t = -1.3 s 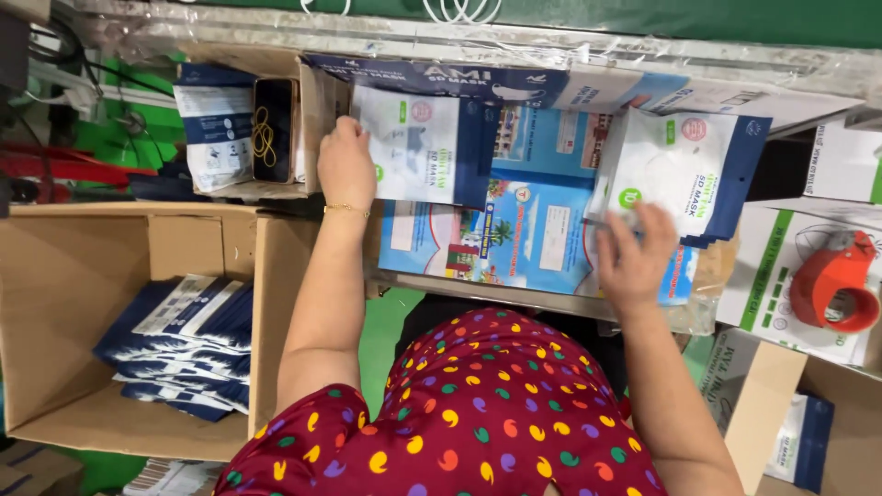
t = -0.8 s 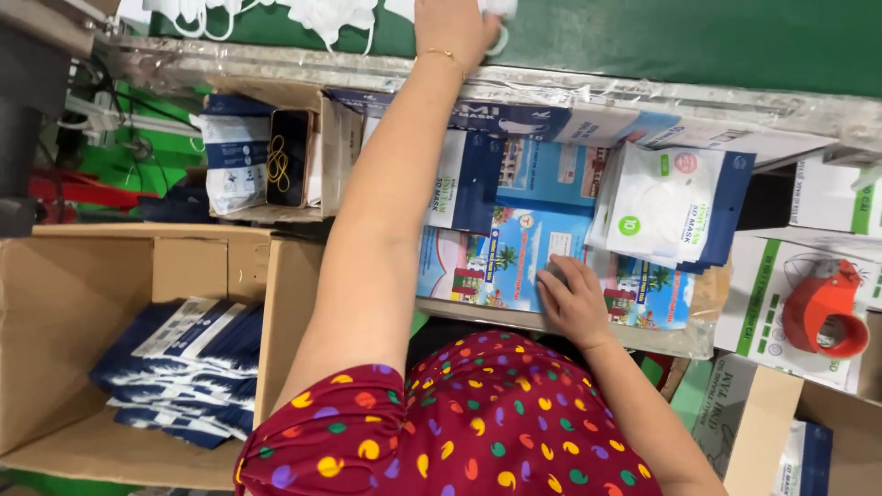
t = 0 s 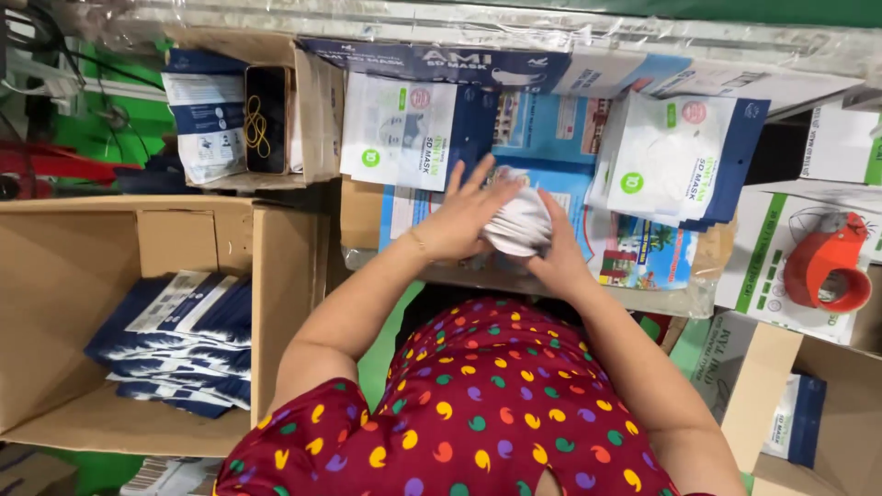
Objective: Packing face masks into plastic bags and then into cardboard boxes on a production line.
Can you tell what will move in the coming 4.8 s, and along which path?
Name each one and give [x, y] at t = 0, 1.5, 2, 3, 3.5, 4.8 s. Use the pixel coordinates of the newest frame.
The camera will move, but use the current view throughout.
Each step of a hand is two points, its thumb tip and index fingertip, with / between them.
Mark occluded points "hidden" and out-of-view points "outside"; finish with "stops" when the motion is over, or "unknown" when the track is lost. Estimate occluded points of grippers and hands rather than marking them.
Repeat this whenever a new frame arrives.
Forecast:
stack of filled mask bags: [679, 158] [679, 158] [679, 158] [679, 158] [677, 169] [841, 391]
bundle of white masks: [518, 220] [545, 216] [563, 222] hidden hidden hidden
white and navy mask bag: [416, 134] [531, 140] [543, 242] [558, 246] [696, 160] [815, 378]
left hand: [500, 243]/[516, 180] [519, 211]/[515, 196] [539, 200]/[535, 180] [552, 222]/[551, 210] [637, 174]/[604, 125] [622, 263]/[643, 239]
right hand: [522, 241]/[542, 201] [548, 207]/[562, 193] [552, 243]/[556, 222] [592, 241]/[585, 231] [696, 191]/[751, 161] [841, 363]/[841, 374]

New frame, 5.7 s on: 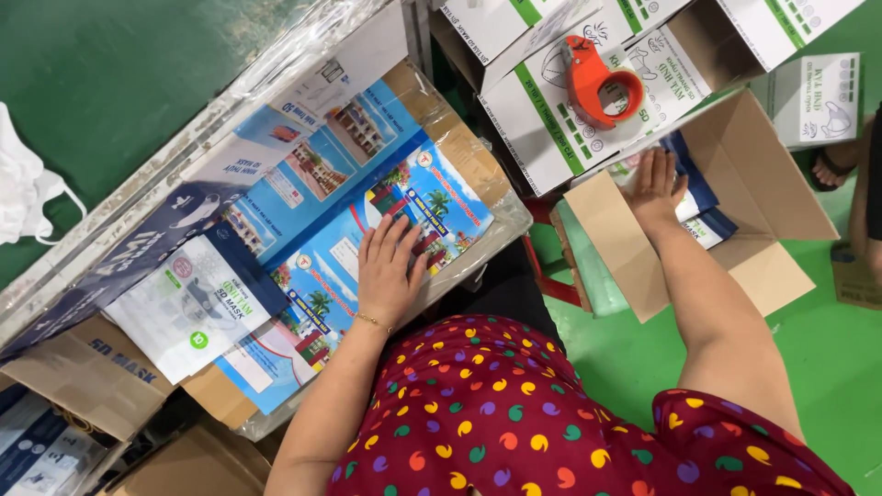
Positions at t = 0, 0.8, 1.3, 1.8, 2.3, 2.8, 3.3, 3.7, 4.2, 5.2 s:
stack of filled mask bags: [682, 207] outside stops
bundle of white masks: [21, 186] outside [313, 216] [345, 243] [355, 265] [382, 252] [349, 248] [350, 250] [353, 248] hidden
white and navy mask bag: [659, 179] [632, 210] [600, 246] stops
white and navy mask bag: [197, 300] [197, 300] [197, 300] [197, 300] [197, 300] [187, 308] [206, 302] [235, 278] [309, 312] [325, 323]
left hand: [424, 257]/[416, 229] [41, 195]/outside [280, 282]/[234, 245] [330, 280]/[275, 231] [334, 309]/[273, 251] [257, 292]/[236, 271] [246, 279]/[226, 267] [287, 306]/[274, 307] [257, 300]/[242, 288] [291, 308]/[283, 301]
right hand: [616, 190]/[653, 150] [539, 191]/[539, 179] [322, 256]/[311, 185] [351, 275]/[335, 217] [357, 289]/[336, 258] [377, 265]/[360, 251] [352, 262]/[329, 242] [330, 274]/[320, 258] [346, 288]/[337, 273] [349, 281]/[344, 277]

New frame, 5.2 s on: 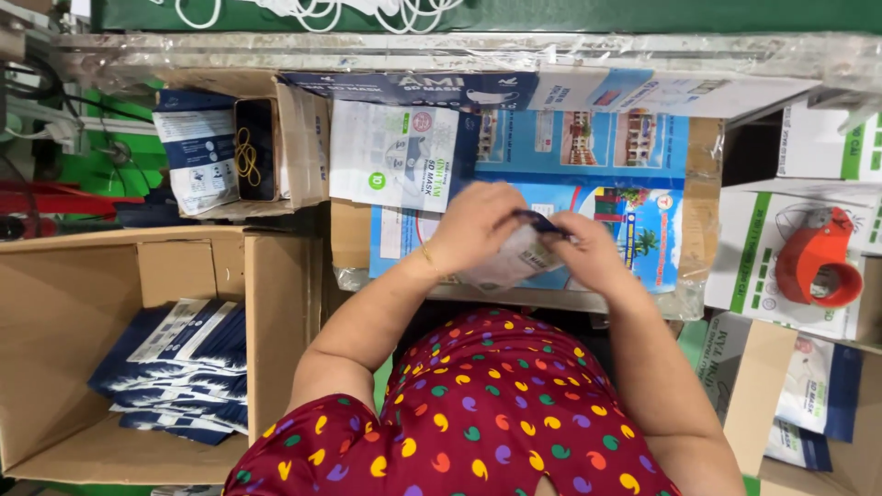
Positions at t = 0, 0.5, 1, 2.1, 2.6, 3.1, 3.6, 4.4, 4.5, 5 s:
bundle of white masks: [407, 11] outside [536, 194] [575, 282] [519, 224] [522, 232] [544, 214] hidden hidden hidden
white and navy mask bag: [513, 252] [630, 171] [631, 172] [631, 172] [631, 172] [631, 172] [631, 172] [631, 172] [631, 172] hidden
white and navy mask bag: [407, 154] [407, 154] [407, 154] [399, 156] [421, 163] [459, 168] [492, 196] [511, 257] [514, 262] [647, 158]
left hand: [520, 221]/[521, 211] outside [514, 222]/[527, 193] [468, 184]/[468, 156] [474, 188]/[468, 171] [498, 196]/[488, 187] [518, 216]/[513, 217] [520, 212]/[515, 204] [534, 236]/[532, 227] [490, 185]/[466, 154]
right hand: [545, 237]/[543, 230] [645, 206]/[697, 176] [556, 213]/[570, 163] [589, 280]/[574, 263] [541, 247]/[528, 215] [520, 241]/[531, 198] [527, 244]/[526, 228] [541, 249]/[548, 227] [543, 247]/[541, 240] [684, 164]/[677, 164]

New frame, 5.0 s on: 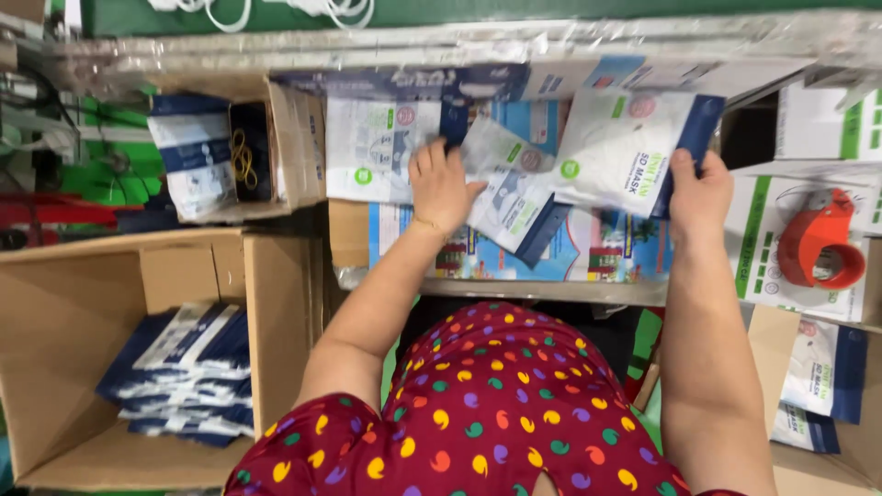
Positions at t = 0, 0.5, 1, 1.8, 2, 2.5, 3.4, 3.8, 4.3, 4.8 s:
bundle of white masks: [331, 8] [331, 8] [331, 8] outside outside [486, 208] [575, 256] [479, 232] [523, 209] [525, 226]
white and navy mask bag: [638, 149] [618, 159] stops
white and navy mask bag: [513, 190] [513, 190] [513, 190] [513, 190] [513, 190] [513, 190] [394, 158] [388, 159] [469, 191] [505, 239]
left hand: [483, 182]/[458, 151] [480, 186]/[451, 159] [476, 171]/[454, 154] outside outside [445, 211]/[407, 139] [442, 183]/[439, 172] [442, 165]/[433, 157] [509, 223]/[497, 217] [499, 203]/[495, 199]
right hand: [675, 154]/[668, 154] [623, 204]/[651, 173] [541, 256]/[540, 241] [506, 261]/[502, 250] [514, 252]/[510, 240] [524, 235]/[529, 207] [556, 237]/[543, 219] [525, 252]/[500, 232] [525, 208]/[534, 203] [535, 247]/[524, 238]

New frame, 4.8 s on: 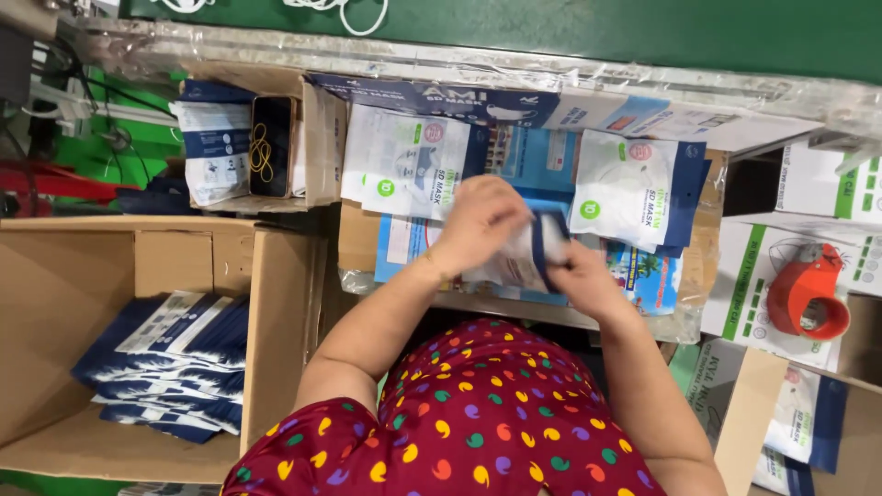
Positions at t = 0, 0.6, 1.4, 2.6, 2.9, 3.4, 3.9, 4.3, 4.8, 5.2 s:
bundle of white masks: [338, 7] [338, 7] [338, 7] [547, 151] [536, 223] [548, 248] [536, 231] [547, 229] [561, 237] hidden
white and navy mask bag: [521, 252] [527, 265] [563, 229] [661, 186] stops
white and navy mask bag: [420, 165] [420, 165] [420, 165] [420, 165] [420, 165] [420, 165] [433, 165] [469, 180] [514, 240] [504, 249]
left hand: [525, 216]/[521, 212] [541, 233]/[534, 227] [523, 215]/[521, 202] [482, 183]/[497, 152] [497, 246]/[483, 169] [506, 241]/[519, 204] [479, 194]/[474, 173] [508, 231]/[504, 216] [524, 209]/[524, 173] [536, 251]/[542, 252]
right hand: [549, 264]/[539, 254] [543, 258]/[544, 239] [610, 237]/[610, 237] [569, 245]/[580, 197] [533, 254]/[546, 228] [534, 271]/[547, 257] [541, 268]/[528, 233] [530, 249]/[538, 230] [530, 264]/[530, 250] [526, 290]/[523, 281]

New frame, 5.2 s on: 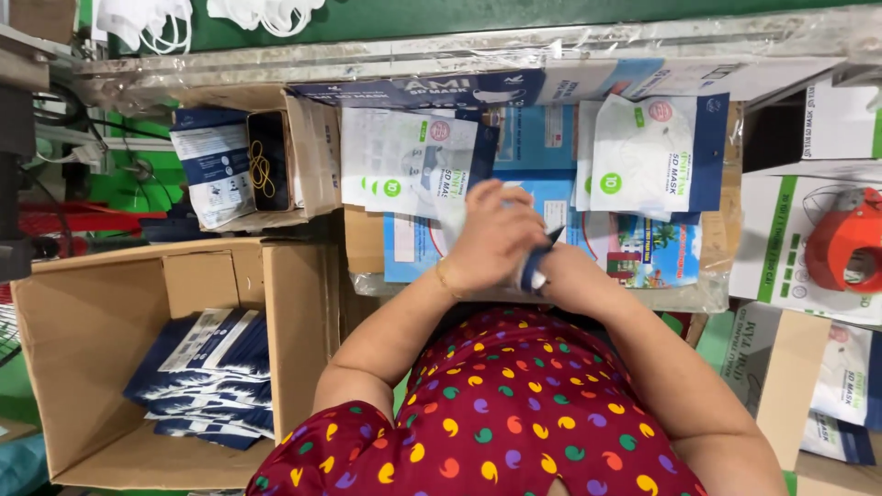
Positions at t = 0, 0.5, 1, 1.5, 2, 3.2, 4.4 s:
bundle of white masks: [262, 12] [262, 12] [262, 12] [262, 12] outside [524, 227] [540, 235]
white and navy mask bag: [503, 241] [516, 235] [545, 255] [666, 153] stops
white and navy mask bag: [425, 163] [425, 163] [425, 163] [425, 163] [425, 163] [425, 163] [475, 188]
left hand: [535, 239]/[540, 240] [504, 187]/[499, 196] [544, 241]/[544, 232] [517, 187]/[510, 148] outside [503, 236]/[526, 183] [520, 230]/[507, 218]
right hand: [535, 278]/[531, 269] [540, 260]/[536, 242] [562, 243]/[558, 236] [719, 146]/[724, 146] [563, 237]/[562, 221] [514, 252]/[550, 194] [543, 237]/[552, 223]

